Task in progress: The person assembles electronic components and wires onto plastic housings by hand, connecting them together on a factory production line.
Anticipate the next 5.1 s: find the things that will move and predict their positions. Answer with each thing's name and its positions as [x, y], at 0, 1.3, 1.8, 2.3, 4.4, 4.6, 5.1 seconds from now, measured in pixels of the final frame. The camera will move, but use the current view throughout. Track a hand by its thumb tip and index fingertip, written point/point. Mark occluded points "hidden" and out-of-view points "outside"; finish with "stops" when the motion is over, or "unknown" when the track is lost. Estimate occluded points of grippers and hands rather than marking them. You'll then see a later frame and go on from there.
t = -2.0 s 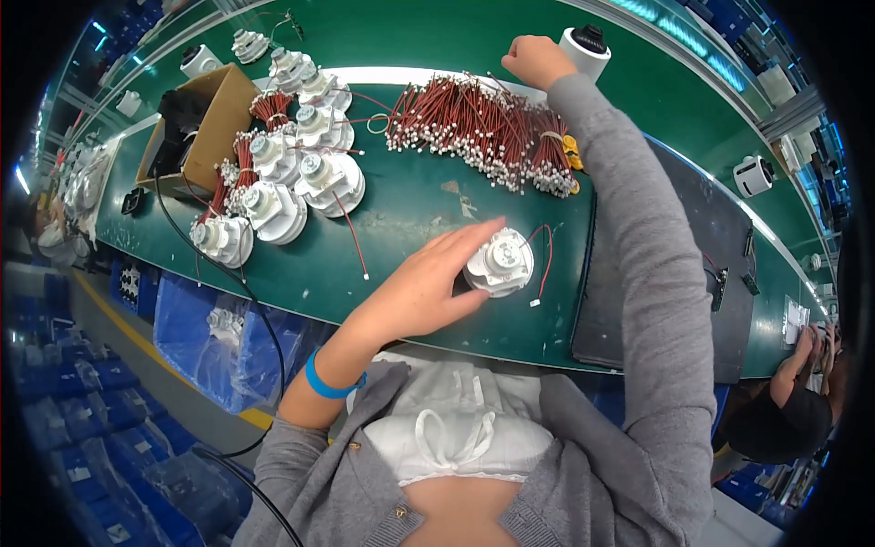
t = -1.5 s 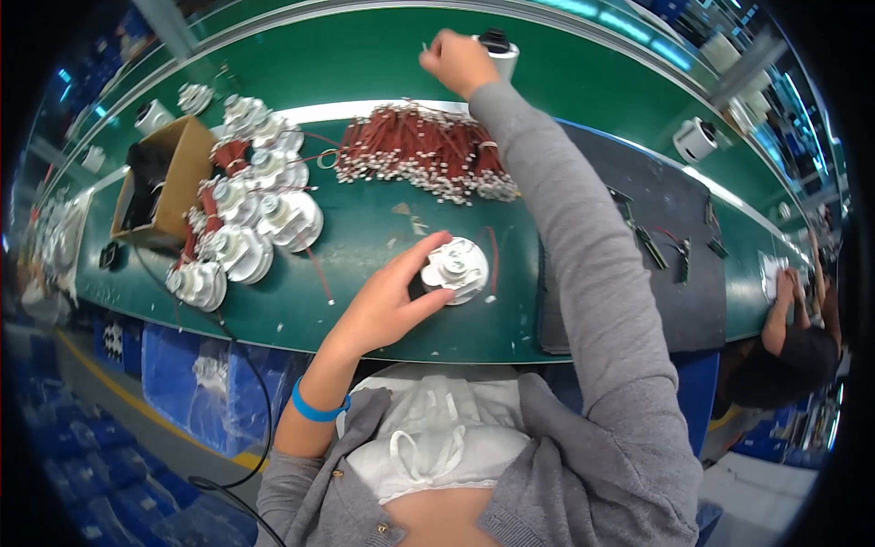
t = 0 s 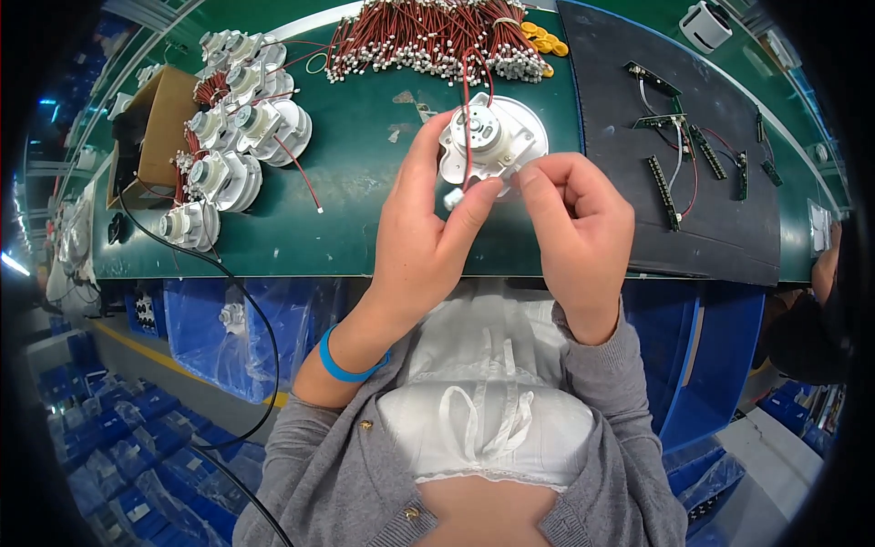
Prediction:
white plastic motor housing: [489, 144] [467, 137] [442, 130] stops
wired green circuit board pair: [664, 159] [664, 159] [664, 159] [692, 142] [614, 114] [614, 122] [606, 142]
red wire with white connectors: [507, 174] [499, 126] [528, 103] [612, 141] hidden hidden hidden
left hand: [495, 183]/[456, 119] [473, 139]/[442, 96] [589, 173]/[619, 149] [614, 144]/[619, 125] [590, 99]/[578, 105] [587, 115]/[575, 118] [580, 139]/[569, 135]
right hand: [526, 172]/[527, 179] [515, 119]/[505, 124] [611, 160]/[602, 155] [713, 104]/[706, 79] [603, 114]/[597, 72] [603, 128]/[592, 82] [600, 155]/[591, 110]

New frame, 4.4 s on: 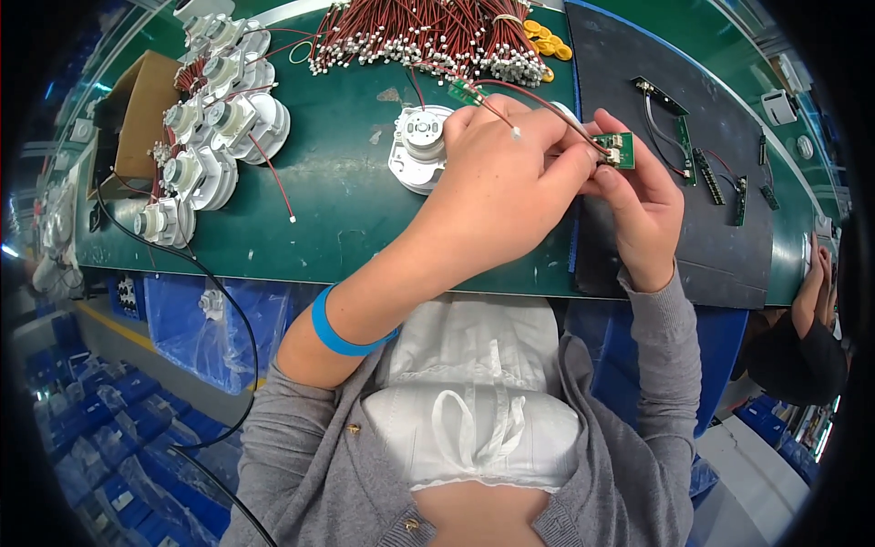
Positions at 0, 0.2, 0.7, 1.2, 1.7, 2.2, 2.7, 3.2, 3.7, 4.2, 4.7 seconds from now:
wired green circuit board pair: [611, 150] [609, 159] [598, 178] [598, 185] [616, 170] [623, 160] [636, 140] [645, 139] [638, 138] [632, 161] [630, 160]
red wire with white connectors: hidden hidden hidden hidden [562, 171] [598, 163] [616, 135] [621, 121] hidden hidden hidden
left hand: [588, 151]/[573, 150] [582, 167]/[568, 163] [570, 192]/[557, 181] [581, 202]/[565, 190] [440, 101]/outside [656, 78]/[673, 79] [635, 42]/[670, 43] [612, 71]/[630, 52] [618, 109]/[603, 94] [622, 139]/[605, 128] [619, 144]/[596, 136]
right hand: [599, 163]/[600, 110] [598, 180]/[593, 123] [590, 207]/[586, 156] [587, 217]/[584, 167] [622, 195]/[624, 146] [636, 181]/[640, 123] [655, 157]/[657, 100] [660, 145]/[668, 90] [646, 146]/[653, 89] [637, 165]/[641, 114] [627, 170]/[628, 121]

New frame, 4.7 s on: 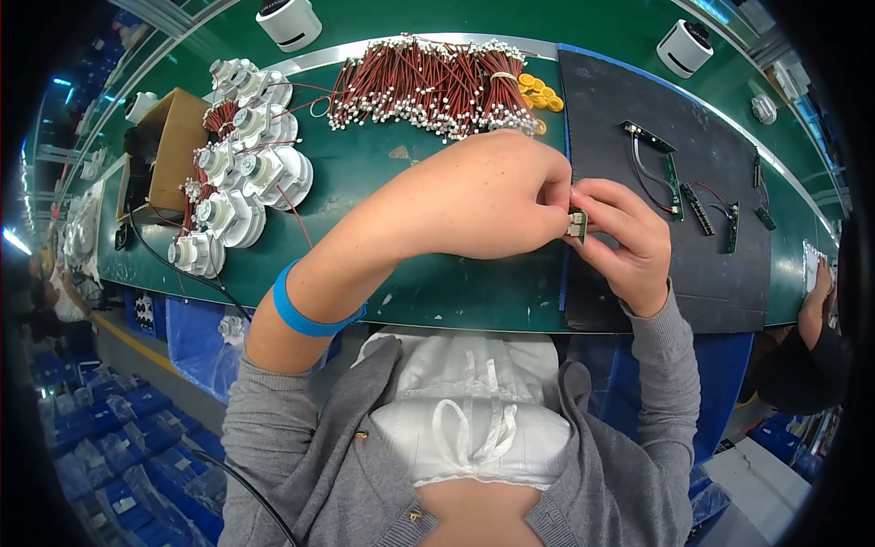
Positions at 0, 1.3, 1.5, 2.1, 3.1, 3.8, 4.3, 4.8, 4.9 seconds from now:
white plastic motor housing: [416, 229] [416, 229] [416, 229] [416, 229] outside [308, 6] stops
white plastic motor housing: [763, 108] [763, 108] [763, 108] [763, 108] [763, 108] hidden [458, 298] [394, 284] [394, 284]
wired green circuit board pair: [576, 226] [580, 234] [579, 237] [584, 219] outside [387, 3] stops
wired green circuit board pair: [658, 164] [658, 164] [658, 164] [658, 164] [658, 164] [658, 164] [658, 164] [638, 177] [609, 185]
left hand: [551, 222]/[538, 215] [563, 230]/[553, 221] [567, 234]/[552, 224] [509, 214]/[526, 163] outside unknown
right hand: [573, 234]/[568, 196] [574, 247]/[578, 206] [573, 250]/[577, 209] [596, 236]/[600, 193] outside unknown

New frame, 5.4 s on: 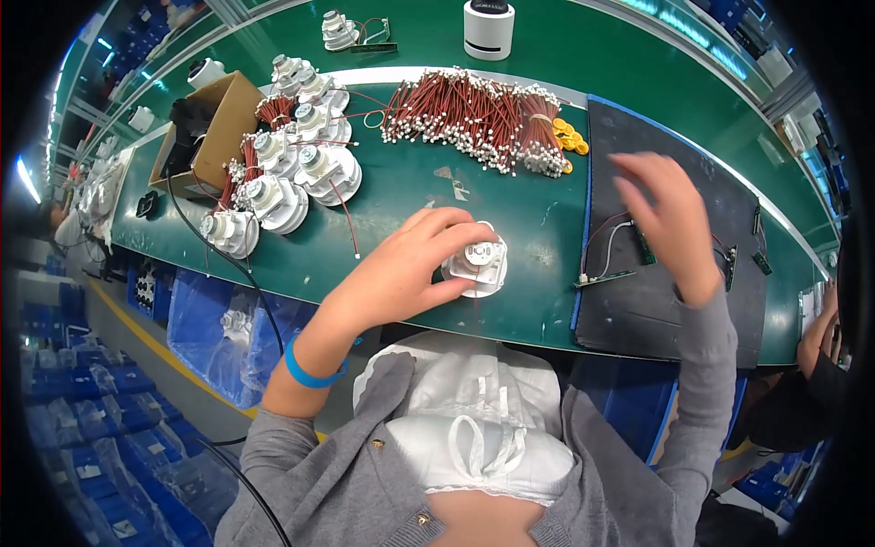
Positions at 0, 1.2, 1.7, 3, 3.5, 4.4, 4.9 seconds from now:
white plastic motor housing: [476, 263] [470, 264] [498, 291] [507, 285] [503, 281] [499, 218] [499, 218]
wired green circuit board pair: [619, 256] [619, 256] [619, 256] [619, 256] [619, 256] [619, 256] [635, 242]
red wire with white connectors: hidden hidden [523, 311] [530, 289] [524, 289] [535, 283] [593, 295]
left hand: [457, 291]/[486, 235] [466, 287]/[474, 236] [503, 308]/[500, 247] [512, 284]/[509, 253] [514, 281]/[502, 254] [492, 258]/[470, 195] [568, 295]/[582, 285]
right hand: [619, 186]/[615, 163] [534, 263]/[528, 241] [527, 321]/[535, 308] [547, 304]/[543, 287] [541, 297]/[534, 283] [572, 306]/[572, 292] [659, 224]/[659, 212]

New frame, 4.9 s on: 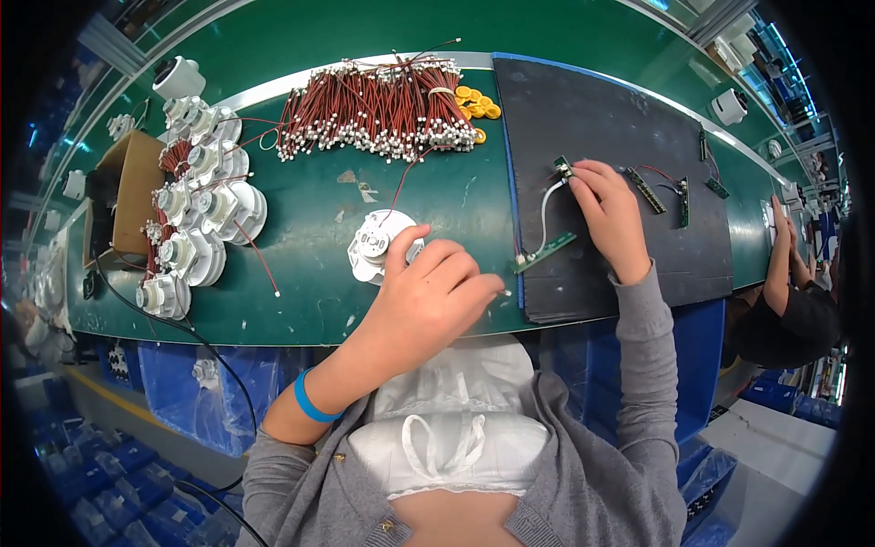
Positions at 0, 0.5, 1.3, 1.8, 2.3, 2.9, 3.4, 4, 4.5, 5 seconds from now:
wired green circuit board pair: [554, 205] [531, 227] [520, 246] [517, 252] [522, 248] [527, 245] [519, 266] [504, 281] [494, 283] [500, 287]
red wire with white connectors: [505, 291] [500, 246] [473, 255] [482, 267] [492, 278] [479, 279] [494, 280] hidden hidden hidden
left hand: [476, 296]/[487, 285] [484, 254]/[483, 247] [459, 263]/[459, 249] [471, 253]/[474, 250] [469, 272]/[474, 260] [452, 286]/[463, 274] [470, 283]/[471, 277] [468, 280]/[473, 270] [458, 282]/[465, 269] [455, 288]/[463, 277]
right hand: [576, 184]/[574, 170] [515, 234]/[529, 182] [505, 253]/[518, 203] [502, 266]/[517, 208] [509, 257]/[520, 202] [521, 251]/[529, 200] [511, 279]/[519, 221] [494, 295]/[494, 239] [479, 297]/[480, 242] [499, 277]/[477, 253]

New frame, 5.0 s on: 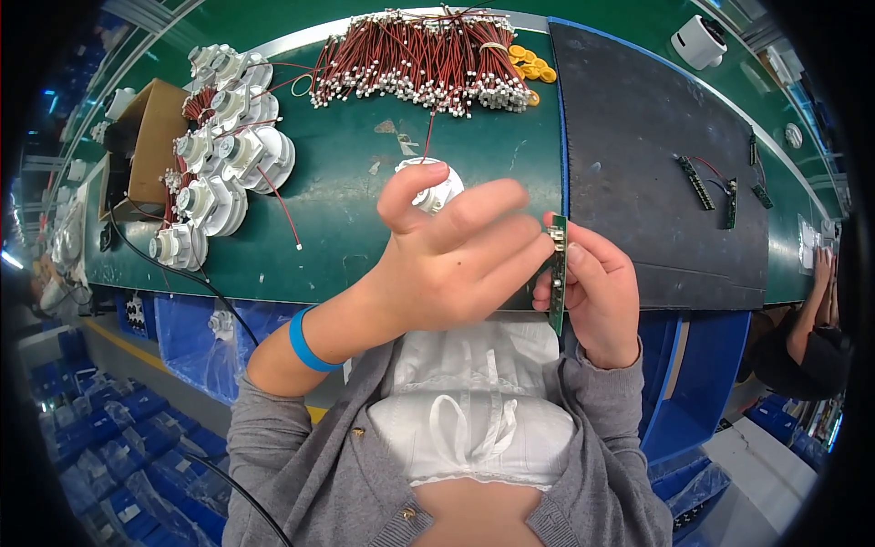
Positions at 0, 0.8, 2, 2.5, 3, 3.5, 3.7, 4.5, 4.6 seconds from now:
wired green circuit board pair: [558, 263] [557, 260] [579, 219] [579, 223] [581, 225] [575, 238] [572, 238] [563, 257] [564, 262]
red wire with white connectors: hidden hidden [545, 225] [542, 227] [538, 228] [554, 241] hidden hidden hidden
left hand: [521, 256]/[534, 243] [526, 255]/[528, 247] [513, 190]/[539, 171] [513, 198]/[539, 183] [500, 184]/[526, 170] [528, 224]/[558, 205] [524, 238]/[556, 211] [516, 253]/[528, 234] [517, 256]/[527, 238]
right hand: [568, 250]/[544, 219] [563, 241]/[534, 216] [577, 236]/[575, 181] [576, 240]/[578, 185] [573, 245]/[580, 189] [560, 260]/[577, 208] [560, 262]/[573, 208] [561, 270]/[560, 218] [562, 273]/[559, 221]

